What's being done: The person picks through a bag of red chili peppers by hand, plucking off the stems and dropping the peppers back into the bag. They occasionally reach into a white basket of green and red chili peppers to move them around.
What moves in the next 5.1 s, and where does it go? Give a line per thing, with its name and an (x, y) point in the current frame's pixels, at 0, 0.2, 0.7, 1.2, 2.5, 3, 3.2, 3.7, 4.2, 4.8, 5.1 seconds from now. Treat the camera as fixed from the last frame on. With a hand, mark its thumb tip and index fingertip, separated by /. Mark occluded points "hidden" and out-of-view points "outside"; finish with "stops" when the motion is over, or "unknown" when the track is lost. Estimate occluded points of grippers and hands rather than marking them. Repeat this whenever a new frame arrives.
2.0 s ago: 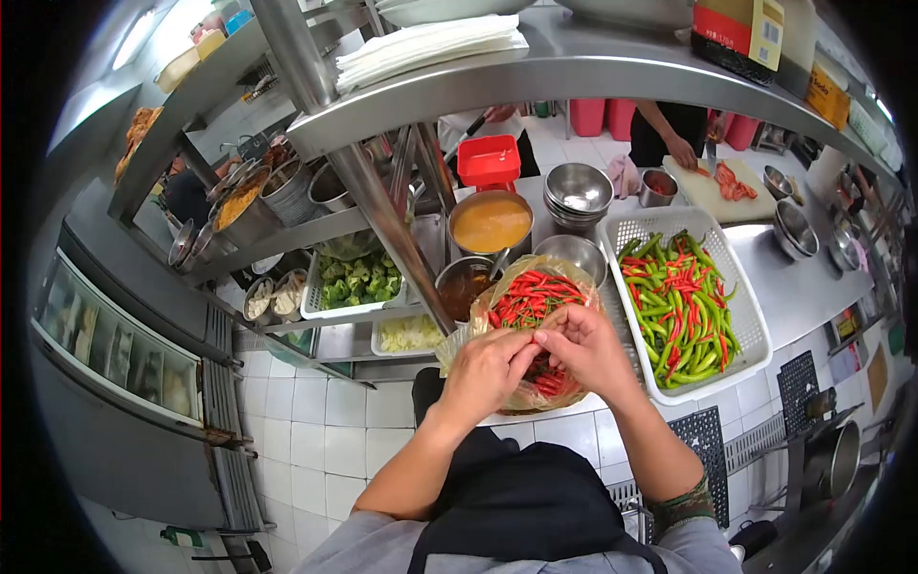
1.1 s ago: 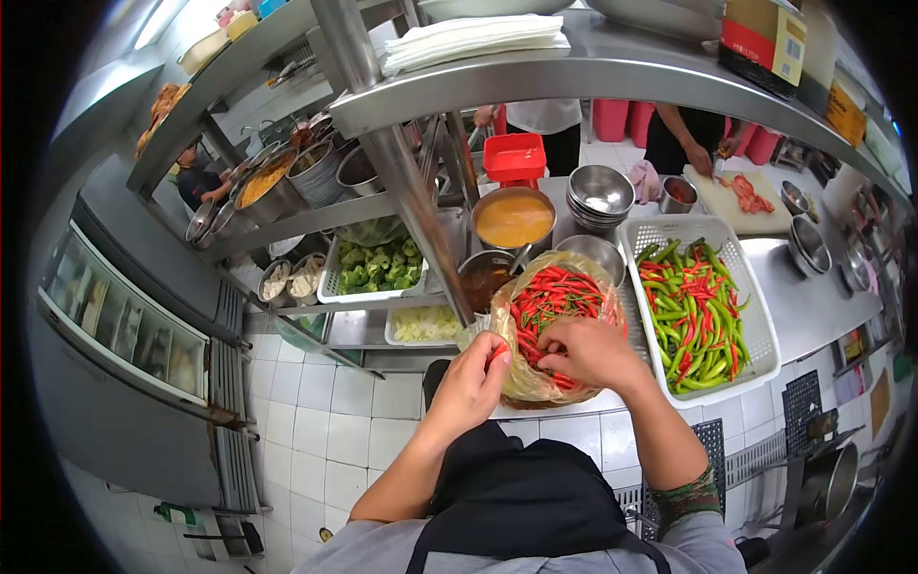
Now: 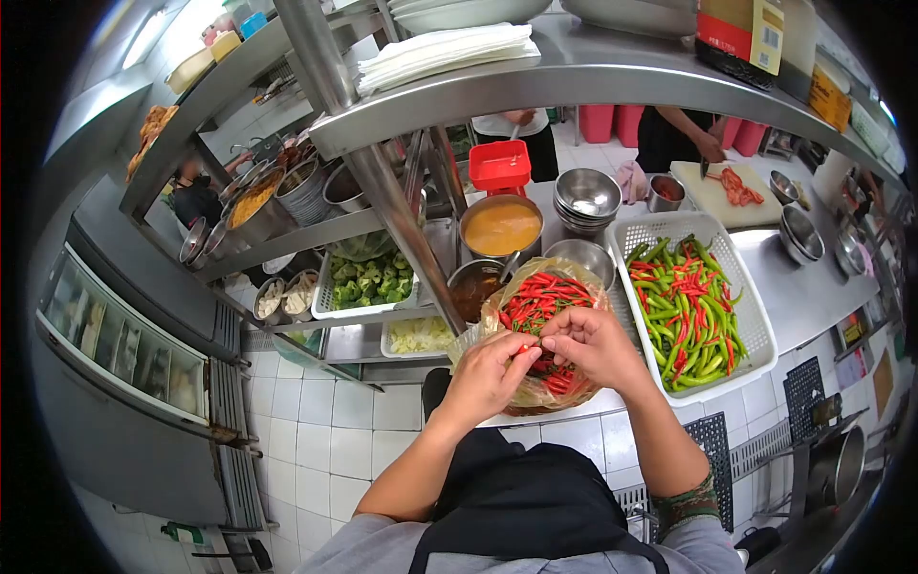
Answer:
bunch of red chili peppers: (522, 350) (525, 354) (478, 340) (518, 363) (522, 365) (536, 374) (531, 366) (509, 377) (526, 367) (534, 385) (524, 375)
left hand: (537, 354)/(533, 344) (535, 356)/(531, 346) (486, 333)/(493, 341) (518, 334)/(534, 344) (520, 340)/(530, 361) (538, 352)/(542, 376) (527, 344)/(539, 364) (507, 342)/(523, 361) (521, 327)/(538, 330) (542, 353)/(549, 365) (524, 343)/(534, 351)
right hand: (547, 342)/(547, 340) (544, 349)/(548, 347) (533, 356)/(542, 346) (551, 344)/(554, 332) (535, 343)/(545, 341) (550, 363)/(562, 362) (551, 348)/(562, 349) (542, 290)/(534, 284) (545, 358)/(534, 341) (555, 353)/(560, 353) (557, 323)/(557, 316)

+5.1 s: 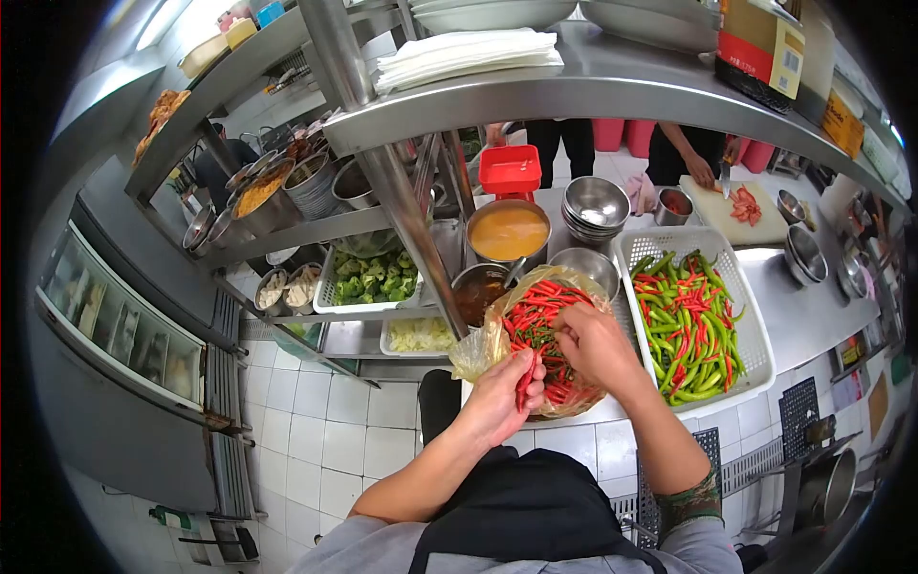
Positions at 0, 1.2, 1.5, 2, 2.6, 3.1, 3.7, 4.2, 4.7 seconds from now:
bunch of red chili peppers: (525, 383) (536, 384) (524, 377) (523, 377) (543, 391) (527, 382) (530, 385) (535, 404) (530, 395)
left hand: (527, 351)/(536, 360) (536, 351)/(545, 374) (519, 353)/(536, 365) (508, 340)/(537, 354) (544, 354)/(556, 374) (523, 350)/(546, 359) (527, 345)/(542, 355) (548, 369)/(554, 383) (539, 366)/(555, 370)
right hand: (561, 333)/(561, 326) (549, 353)/(559, 351) (565, 292)/(564, 285) (565, 297)/(567, 290) (557, 366)/(563, 363) (571, 294)/(571, 287) (552, 370)/(539, 359) (561, 366)/(561, 364) (587, 301)/(585, 296)

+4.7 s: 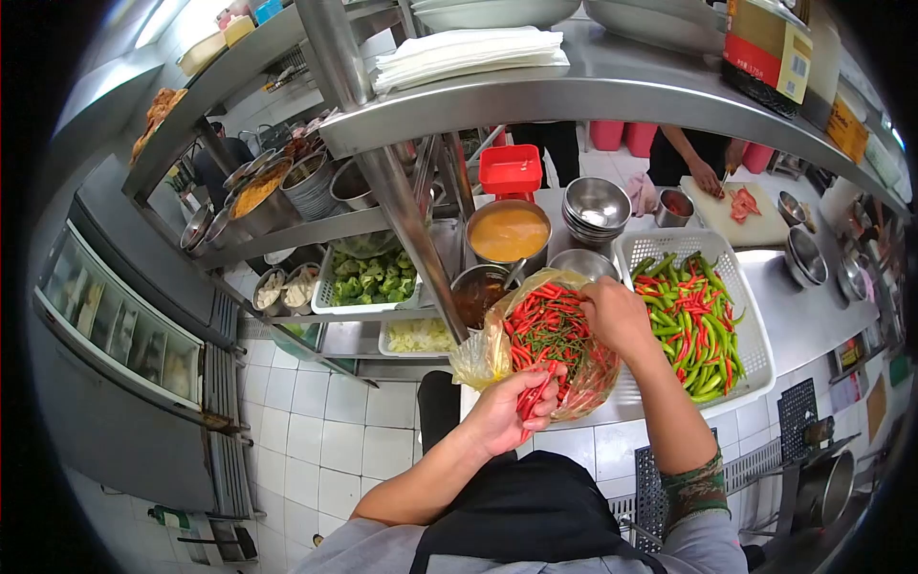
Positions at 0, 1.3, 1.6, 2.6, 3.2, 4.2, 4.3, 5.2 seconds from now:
left hand: (540, 371)/(556, 375) (556, 380)/(567, 393) (550, 366)/(566, 373) (615, 304)/(617, 288) (551, 429)/(557, 405) (556, 373)/(569, 385) (565, 390)/(572, 407) (542, 406)/(545, 412)
right hand: (589, 304)/(586, 299) (567, 376)/(576, 375) (586, 337)/(587, 311) (664, 392)/(662, 390) (567, 351)/(560, 341) (579, 385)/(585, 372) (583, 371)/(584, 367) (517, 347)/(520, 339)

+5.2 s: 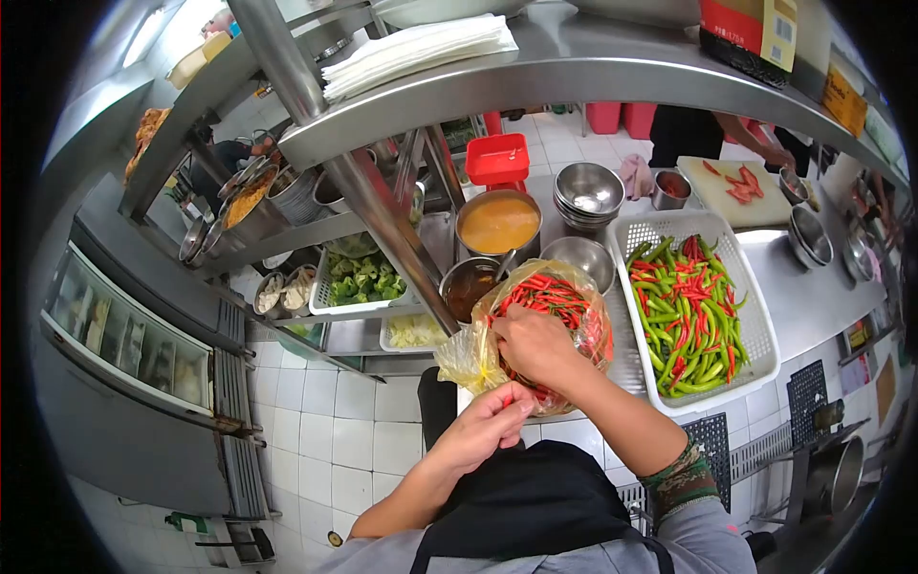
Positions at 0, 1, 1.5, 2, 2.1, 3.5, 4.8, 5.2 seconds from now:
bunch of red chili peppers: hidden (518, 389) (496, 413) (494, 387) (498, 390) (522, 403) (511, 413) (510, 408)
left hand: (526, 402)/(529, 408) (530, 391)/(535, 405) (501, 384)/(514, 398) (492, 348)/(511, 366) (498, 347)/(518, 366) (515, 361)/(530, 386) (508, 364)/(524, 395) (516, 366)/(524, 403)
right hand: (502, 342)/(506, 333) (537, 371)/(541, 369) (584, 303)/(583, 302) (538, 334)/(543, 320) (531, 350)/(535, 338) (529, 378)/(540, 378) (538, 402)/(544, 392) (529, 399)/(535, 399)

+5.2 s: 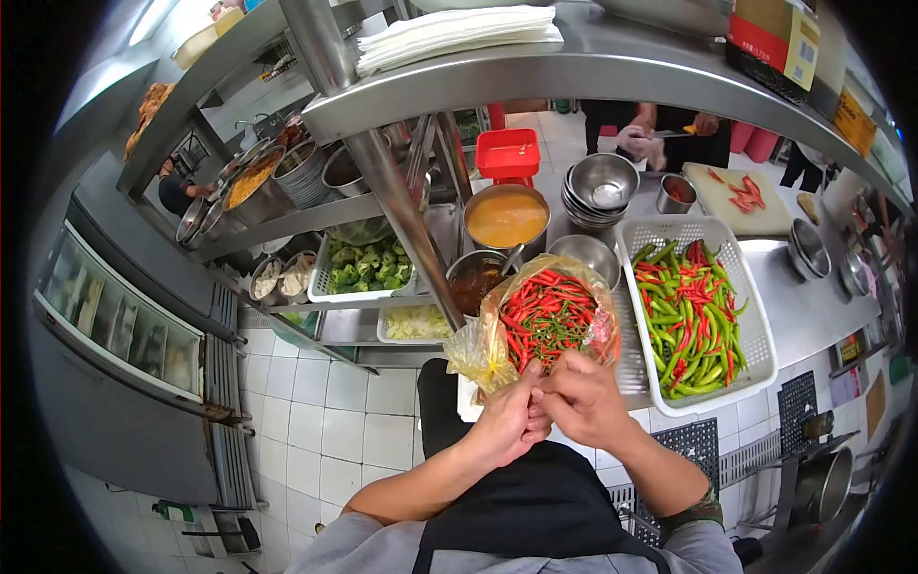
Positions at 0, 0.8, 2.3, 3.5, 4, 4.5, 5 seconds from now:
bunch of red chili peppers: (522, 403) (517, 393) (519, 382) (527, 401) (520, 400) (533, 381) (528, 402)
left hand: (529, 361)/(536, 399) (512, 351)/(537, 361) (518, 344)/(536, 355) (538, 365)/(542, 391) (528, 367)/(544, 385) (535, 339)/(556, 349) (541, 373)/(553, 390)
right hand: (543, 394)/(549, 395) (557, 351)/(565, 348) (551, 311)/(562, 310) (568, 317)/(563, 310) (548, 278)/(544, 269) (551, 381)/(552, 372) (559, 358)/(566, 366)

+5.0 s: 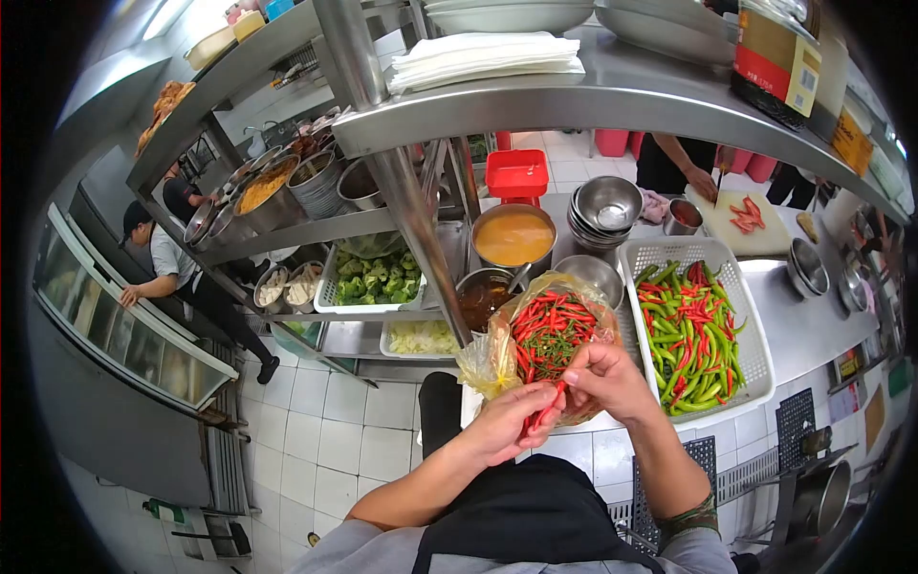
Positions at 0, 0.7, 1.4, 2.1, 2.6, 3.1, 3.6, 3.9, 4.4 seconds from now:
bunch of red chili peppers: (536, 415) (529, 413) (539, 410) (521, 390) (512, 391) (523, 401) (535, 389) (542, 403) (545, 407)
left hand: (550, 387)/(560, 404) (534, 382)/(553, 396) (550, 373)/(557, 392) (524, 357)/(529, 375) (517, 362)/(530, 371) (523, 380)/(537, 377) (532, 354)/(549, 367) (540, 364)/(557, 381) (549, 376)/(566, 386)
right hand: (567, 372)/(574, 380) (563, 306)/(558, 297) (566, 376)/(576, 372) (544, 357)/(554, 359) (576, 337)/(576, 335) (573, 312)/(561, 307) (568, 357)/(574, 353) (554, 363)/(571, 364) (590, 329)/(599, 306)

